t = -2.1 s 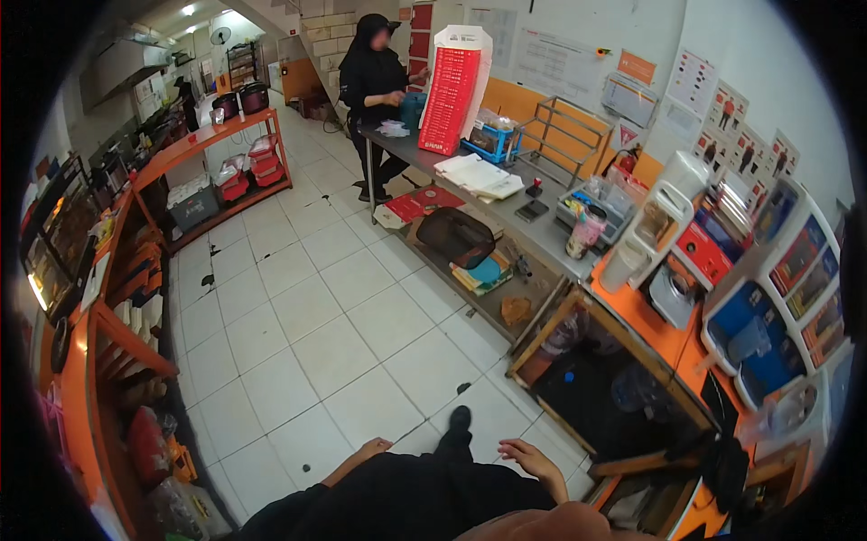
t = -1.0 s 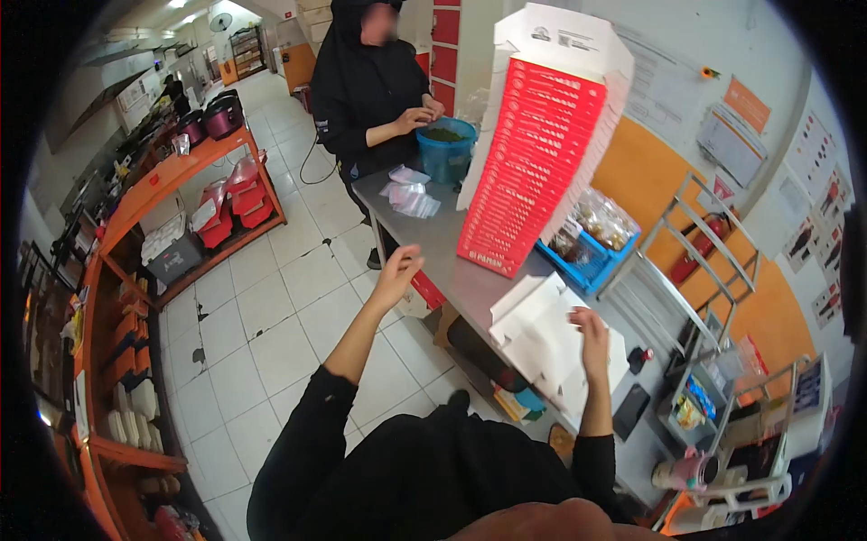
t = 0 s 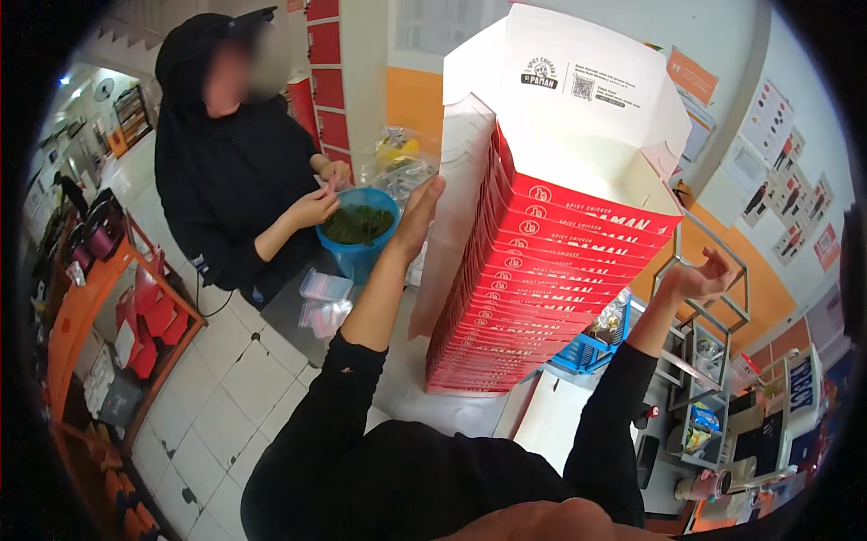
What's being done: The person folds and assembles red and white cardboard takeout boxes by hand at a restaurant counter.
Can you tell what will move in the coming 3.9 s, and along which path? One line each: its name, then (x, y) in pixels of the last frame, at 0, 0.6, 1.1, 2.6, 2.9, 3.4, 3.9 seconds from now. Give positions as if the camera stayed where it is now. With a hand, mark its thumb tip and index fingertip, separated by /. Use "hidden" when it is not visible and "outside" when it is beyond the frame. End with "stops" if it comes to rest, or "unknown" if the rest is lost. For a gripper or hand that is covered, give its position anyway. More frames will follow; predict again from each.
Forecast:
tall stack of nested red and white takeout boxes: (549, 250) (541, 259) (527, 265) (496, 261) (487, 274) (483, 264) (504, 269)
left hand: (440, 177)/(455, 178) (452, 168)/(463, 158) (452, 141)/(457, 128) (418, 216)/(407, 192) (424, 236)/(404, 205) (348, 214)/(387, 163) (402, 356)/(390, 328)
right hand: (729, 278)/(717, 252) (698, 254)/(676, 223) (677, 265)/(660, 229) (652, 300)/(624, 297) (638, 314)/(619, 303) (617, 302)/(611, 287) (545, 248)/(569, 231)

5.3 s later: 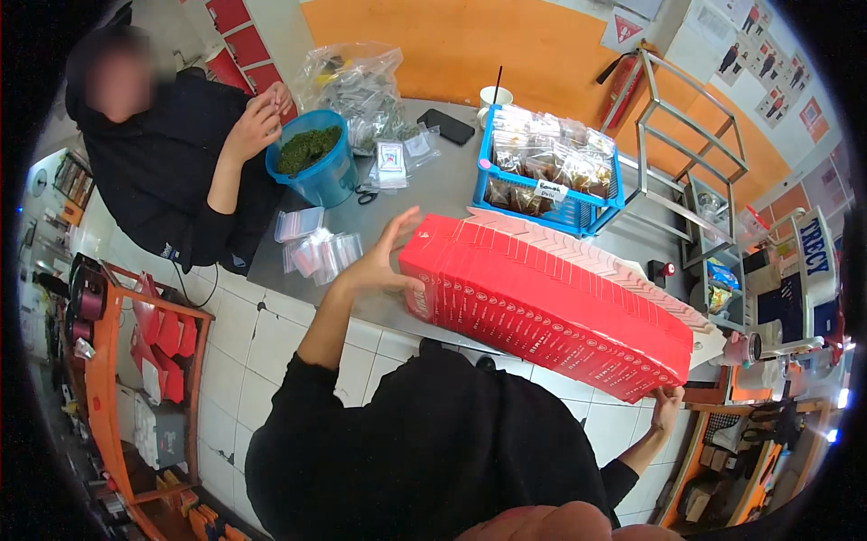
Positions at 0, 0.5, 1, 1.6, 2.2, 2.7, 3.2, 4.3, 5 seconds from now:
tall stack of nested red and white takeout boxes: (549, 304) (541, 282) (533, 290) (538, 290) (541, 288) (547, 282) (571, 189) (539, 128) (525, 123)
left hand: (423, 287)/(418, 214) (406, 304)/(415, 220) (407, 313)/(420, 243) (417, 305)/(424, 256) (424, 305)/(425, 255) (421, 298)/(416, 220) (418, 281)/(397, 206) (441, 262)/(428, 203) (439, 261)/(436, 204)
right hand: (657, 384)/(663, 376) (665, 366)/(672, 358) (689, 334)/(691, 320) (676, 331)/(690, 315) (673, 327)/(686, 312) (681, 335)/(680, 320) (656, 174)/(702, 103) (651, 219)/(672, 206) (490, 246)/(546, 216)

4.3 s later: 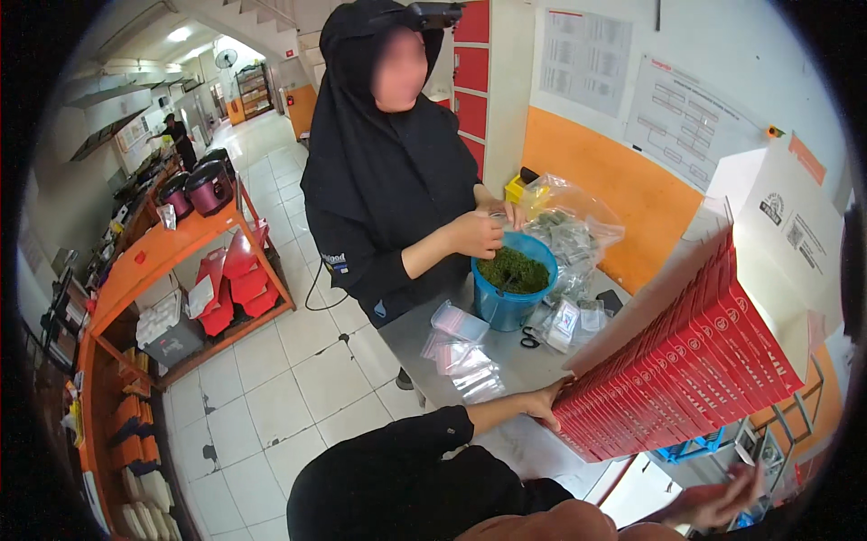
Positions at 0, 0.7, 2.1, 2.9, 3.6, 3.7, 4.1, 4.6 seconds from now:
tall stack of nested red and white takeout boxes: (691, 358) (684, 350) (652, 339) (607, 291) (676, 356) (666, 357) (697, 373) (621, 501)
left hand: (556, 430)/(572, 375) (550, 426)/(578, 379) (554, 417)/(562, 392) (552, 418)/(546, 379) (777, 361)/(766, 329) (770, 367)/(760, 344) (812, 399)/(821, 342) (521, 468)/(513, 457)
right hand: (743, 471)/(758, 465) (606, 440)/(658, 434) (671, 399)/(741, 370) (663, 506)/(672, 497) (583, 456)/(624, 410) (581, 453)/(622, 407) (629, 485)/(675, 434) outside/(714, 509)

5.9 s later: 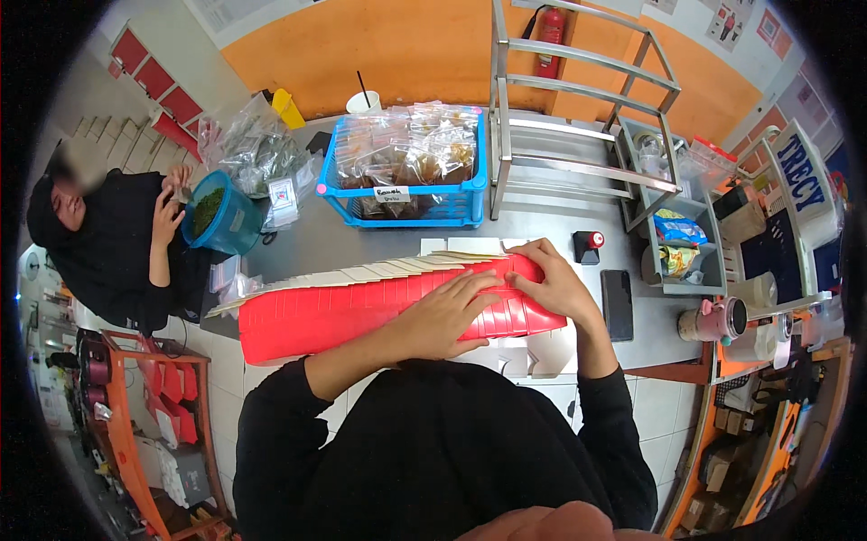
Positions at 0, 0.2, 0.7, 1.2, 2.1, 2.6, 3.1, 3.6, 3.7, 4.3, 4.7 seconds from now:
tall stack of nested red and white takeout boxes: (400, 308) (401, 309) (394, 311) (398, 309) (391, 300) (386, 301) (380, 297) (373, 314) (371, 318) (369, 329) (358, 332)
small bunch of red and white takeout boxes: hidden hidden hidden hidden hidden (560, 281) (587, 279) (596, 273) (587, 267) (580, 263) (580, 263)
left hand: (486, 342)/(500, 298) (488, 342)/(510, 299) (494, 342)/(508, 291) (503, 339)/(502, 271) (512, 330)/(502, 264) (505, 324)/(496, 260) (488, 308)/(477, 235) (476, 301)/(468, 249) (477, 306)/(469, 256) (234, 305)/(222, 300) (232, 341)/(241, 337)
right hand: (511, 279)/(515, 253) (514, 278)/(514, 248) (543, 338)/(531, 246) (543, 336)/(532, 250) (553, 326)/(538, 243) (565, 327)/(551, 239) (616, 320)/(600, 239) (618, 286)/(623, 221) (584, 287)/(591, 214) (497, 321)/(474, 272) (511, 326)/(480, 273)

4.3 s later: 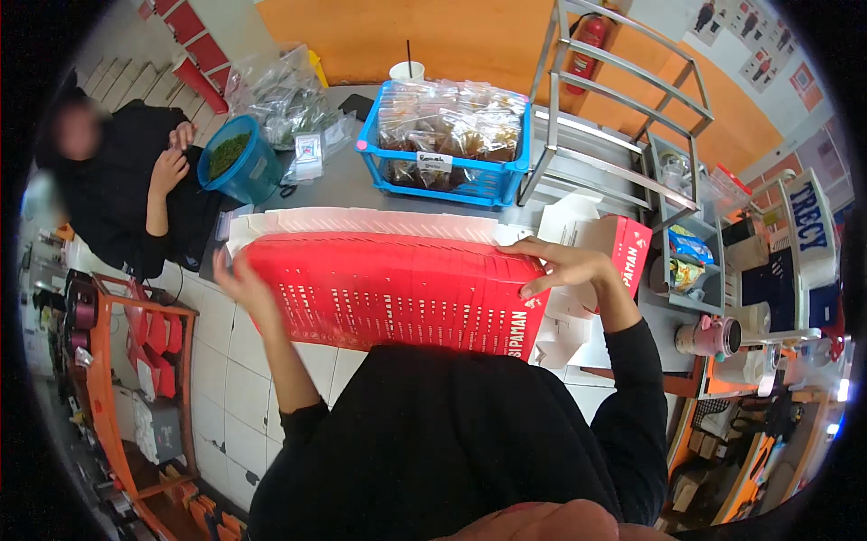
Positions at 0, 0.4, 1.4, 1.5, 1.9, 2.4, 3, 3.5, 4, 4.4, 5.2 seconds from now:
tall stack of nested red and white takeout boxes: (393, 291) (373, 297) (291, 151) (289, 147) (313, 152) (270, 117) (288, 153) (328, 146) (377, 116) (400, 106) (327, 139)
small bunch of red and white takeout boxes: (607, 250) (607, 250) (607, 250) (607, 250) (607, 250) (607, 250) (607, 250) (607, 250) (607, 250) (612, 273) (594, 255)
left hand: (248, 250)/(235, 243) (239, 288)/(248, 287) (141, 104)/(112, 138) (171, 97)/(127, 139) (279, 116)/(217, 127) (207, 132)/(178, 118) (364, 265)/(344, 207) (373, 260)/(360, 197) (367, 259)/(360, 197) (376, 257)/(344, 216) (495, 326)/(494, 299)
right hand: (524, 298)/(503, 250) (536, 305)/(511, 251) (414, 262)/(423, 207) (407, 256)/(416, 204) (410, 252)/(418, 200) (506, 121)/(533, 88) (406, 40)/outside (608, 74)/(628, 53) (416, 97)/(469, 9) (645, 248)/(675, 240) (632, 249)/(656, 242)

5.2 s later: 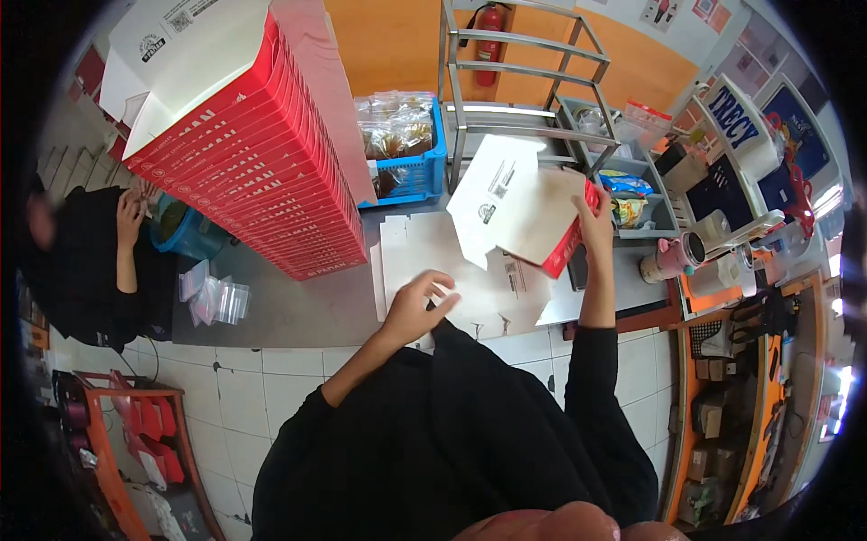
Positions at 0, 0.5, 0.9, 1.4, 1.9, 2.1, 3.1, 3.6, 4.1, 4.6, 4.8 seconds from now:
small bunch of red and white takeout boxes: (532, 216) (488, 264) (501, 235) outside (143, 69) (139, 71) (168, 57) (154, 66) (169, 64) (174, 62) (201, 53)
left hand: (457, 305)/(448, 281) (476, 315)/(430, 247) (448, 321)/(413, 220) (163, 178)/(122, 148) (186, 140)/(150, 88) (162, 131)/(134, 86) (134, 124)/(133, 86) (131, 129)/(133, 90) (133, 130)/(134, 91) (137, 124)/(139, 87) (117, 141)/(134, 76)
right hand: (567, 199)/(589, 188) (547, 280)/(535, 278) (576, 248)/(543, 243) (661, 12)/outside outside outside (285, 64)/(287, 22) outside/(303, 12) (281, 12)/(316, 8) (296, 13)/outside (295, 14)/outside

